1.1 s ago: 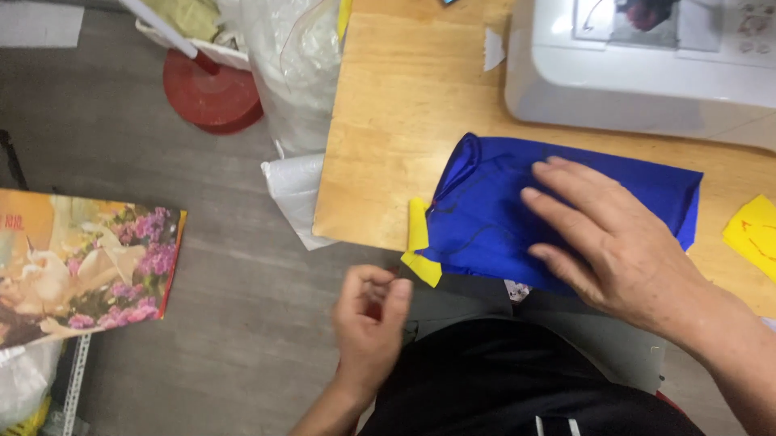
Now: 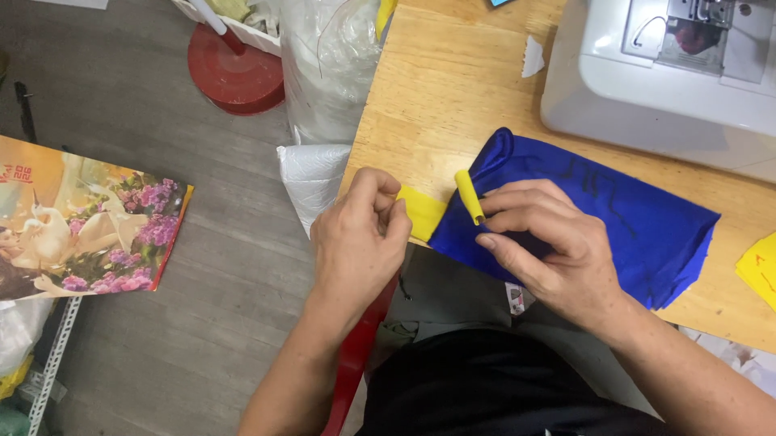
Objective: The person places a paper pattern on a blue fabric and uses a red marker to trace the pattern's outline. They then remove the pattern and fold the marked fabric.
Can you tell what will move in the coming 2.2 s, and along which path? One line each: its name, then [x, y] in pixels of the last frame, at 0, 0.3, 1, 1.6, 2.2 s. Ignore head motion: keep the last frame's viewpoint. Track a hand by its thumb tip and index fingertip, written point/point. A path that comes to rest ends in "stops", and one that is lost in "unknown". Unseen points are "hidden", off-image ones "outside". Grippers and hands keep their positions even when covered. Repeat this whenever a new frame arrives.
blue fabric: [576, 218] [570, 215] [559, 213] [555, 215] [580, 229]
small curled yellow fabric piece: [436, 208] [421, 214] [407, 209] [406, 204] [428, 221]
left hand: [394, 208]/[391, 198] [387, 199]/[384, 188] [439, 216]/[398, 224] [414, 212]/[400, 225] [442, 195]/[435, 181]
right hand: [479, 239]/[486, 234] [448, 252]/[451, 244] [438, 255]/[435, 243] [508, 260]/[502, 209] [598, 273]/[607, 222]

